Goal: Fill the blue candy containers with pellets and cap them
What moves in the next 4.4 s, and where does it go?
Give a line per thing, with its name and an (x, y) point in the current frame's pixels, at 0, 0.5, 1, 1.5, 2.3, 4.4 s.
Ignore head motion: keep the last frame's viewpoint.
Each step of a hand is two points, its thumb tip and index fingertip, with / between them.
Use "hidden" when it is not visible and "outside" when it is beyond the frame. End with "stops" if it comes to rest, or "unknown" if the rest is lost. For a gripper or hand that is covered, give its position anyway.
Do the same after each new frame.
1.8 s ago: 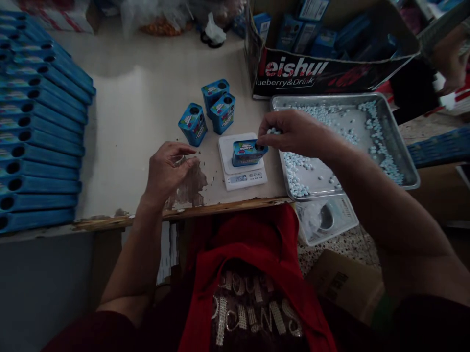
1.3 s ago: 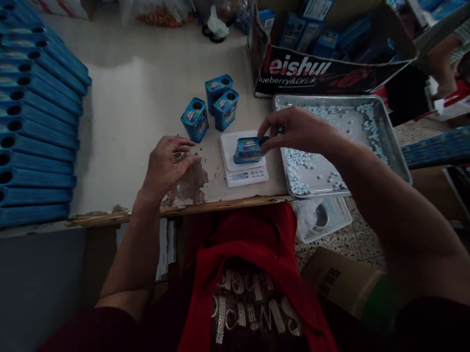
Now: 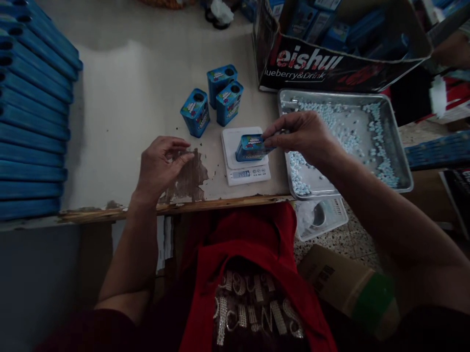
blue candy container: (251, 148) (251, 148) (251, 148) (251, 148) (260, 144) hidden
left hand: (194, 154)/(189, 147) (196, 154)/(191, 148) (197, 153)/(192, 147) (203, 153)/(197, 148) (261, 151)/(263, 135) unknown
right hand: (257, 143)/(265, 135) (261, 123)/(265, 125) (269, 124)/(255, 134) (266, 126)/(259, 132) (251, 89)/(248, 88) (291, 181)/(287, 159)

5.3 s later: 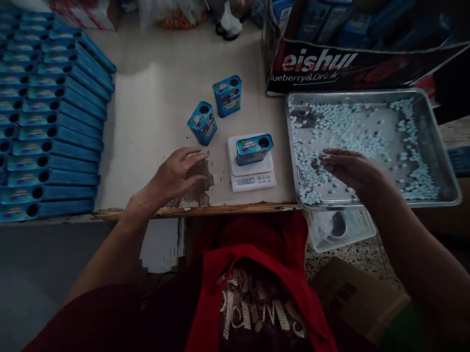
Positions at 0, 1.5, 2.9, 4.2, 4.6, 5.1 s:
left hand: (205, 174)/(209, 158) (193, 170)/(194, 156) (208, 175)/(211, 165) (185, 169)/(187, 160) (199, 173)/(202, 162) (200, 170)/(203, 161)
right hand: (325, 159)/(325, 152) (272, 142)/(259, 140) (313, 164)/(322, 162) (312, 192)/(315, 165) (306, 191)/(305, 186) (307, 163)/(312, 159)

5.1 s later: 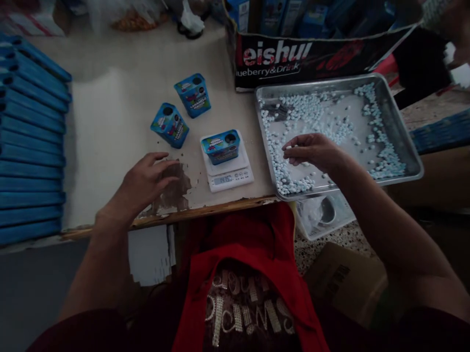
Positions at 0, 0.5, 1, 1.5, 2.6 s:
left hand: (173, 173)/(176, 164) (154, 178)/(157, 167) (151, 177)/(153, 165) (164, 173)/(167, 162) (163, 176)/(167, 164)
right hand: (276, 154)/(283, 150) (236, 137)/(228, 134) (250, 115)/(244, 107) (256, 136)/(256, 129) (215, 149)/(221, 144)

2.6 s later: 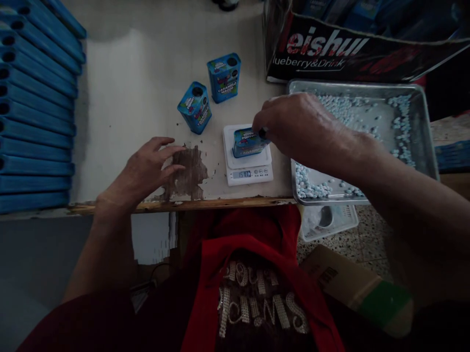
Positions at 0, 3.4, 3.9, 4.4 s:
blue candy container: (224, 77) (261, 106) (262, 138) (262, 138)
right hand: (250, 144)/(260, 139) (262, 114)/(257, 98) (311, 177)/(314, 145) (292, 174)/(288, 153)

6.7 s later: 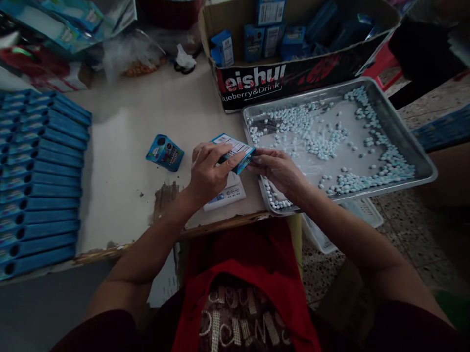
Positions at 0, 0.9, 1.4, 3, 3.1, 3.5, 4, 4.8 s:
blue candy container: (234, 153) (231, 154) (114, 182) (119, 177) stops
blue candy container: (165, 153) (165, 153) (165, 153) (165, 153) (165, 153) (215, 167) (212, 168) (212, 168)
left hand: (229, 162)/(243, 153) (234, 159)/(226, 148) (129, 187)/(104, 177) (159, 190)/(153, 186) (171, 189)/(162, 182) (218, 188)/(198, 162) (195, 189)/(183, 174) (181, 185)/(173, 173)
right hand: (250, 160)/(249, 153) (242, 144)/(241, 136) (202, 147)/(181, 131) (291, 160)/(299, 165) (297, 152)/(305, 157) (267, 174)/(276, 168) (210, 154)/(210, 159) (200, 165)/(207, 160)

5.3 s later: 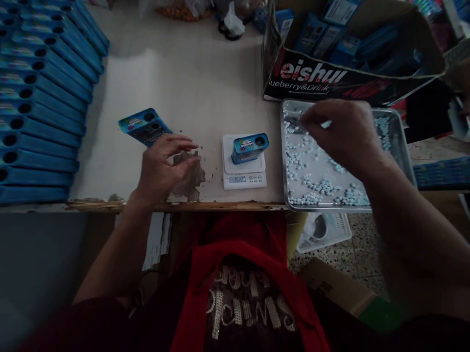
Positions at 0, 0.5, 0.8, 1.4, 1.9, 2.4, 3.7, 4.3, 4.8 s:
blue candy container: (145, 128) (145, 128) (145, 128) (145, 128) (145, 128) (145, 128) (145, 128) (142, 129) outside
blue candy container: (250, 149) (250, 149) (250, 149) (250, 149) (250, 145) (159, 138) (165, 136) (159, 144) (108, 1)
left hand: (200, 158)/(195, 148) (199, 166)/(193, 157) (195, 167)/(184, 158) (216, 163)/(209, 147) (242, 150)/(243, 131) (164, 139)/(141, 122) (165, 173)/(159, 164) (165, 185)/(165, 173) (165, 147)/(156, 132)
right hand: (302, 131)/(293, 131) (286, 174)/(285, 146) (287, 171)/(284, 166) (309, 162)/(313, 161) (305, 160)/(303, 159) (254, 182)/(247, 179) (260, 159)/(263, 157) (168, 143)/(129, 125) outside

